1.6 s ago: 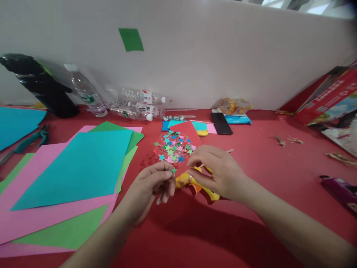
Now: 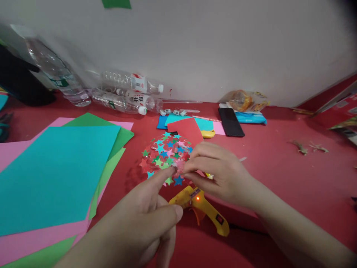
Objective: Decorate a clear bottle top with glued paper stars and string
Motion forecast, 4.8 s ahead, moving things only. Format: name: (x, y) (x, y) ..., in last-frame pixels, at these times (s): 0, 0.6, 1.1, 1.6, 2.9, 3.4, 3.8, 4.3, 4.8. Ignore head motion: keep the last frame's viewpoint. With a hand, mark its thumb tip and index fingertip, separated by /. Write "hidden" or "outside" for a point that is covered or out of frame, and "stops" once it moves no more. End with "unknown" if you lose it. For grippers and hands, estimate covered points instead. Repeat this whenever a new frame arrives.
left hand: (187, 204)/(180, 174) (178, 199)/(178, 178) (183, 200)/(176, 177) (179, 200)/(175, 175) (175, 194)/(179, 176) (175, 190)/(178, 173) (175, 189)/(177, 176) (175, 190)/(177, 174) (181, 195)/(179, 173)

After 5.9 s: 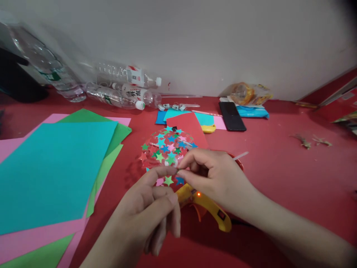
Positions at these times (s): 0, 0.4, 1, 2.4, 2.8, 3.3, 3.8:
left hand: (179, 192)/(178, 171) (179, 193)/(175, 168) (179, 189)/(175, 167) (154, 181)/(158, 181) (162, 176)/(174, 155) stops
right hand: (182, 171)/(181, 175) (182, 170)/(186, 177) (180, 171)/(182, 175) (188, 163)/(181, 166) (184, 171)/(184, 173) (182, 173)/(183, 177) (184, 177)/(179, 174)

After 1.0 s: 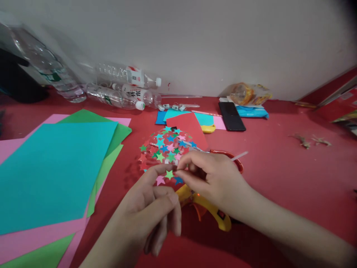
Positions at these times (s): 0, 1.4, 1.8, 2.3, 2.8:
left hand: (179, 188)/(175, 167) (154, 181)/(158, 181) (162, 176)/(173, 155) stops
right hand: (180, 171)/(182, 174) (188, 163)/(181, 166) (184, 171)/(184, 173) (182, 173)/(183, 176) (184, 177)/(179, 174)

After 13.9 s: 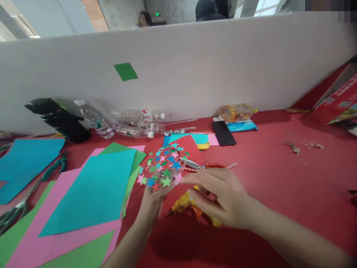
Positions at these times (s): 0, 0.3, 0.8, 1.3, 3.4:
left hand: (172, 185)/(164, 181) (177, 185)/(169, 179) (174, 188)/(166, 179) (177, 187)/(168, 182) (160, 181)/(157, 175)
right hand: (192, 190)/(182, 190) (186, 190)/(179, 189) (186, 186)/(183, 186) (184, 190)/(179, 191) (191, 195)/(185, 191)

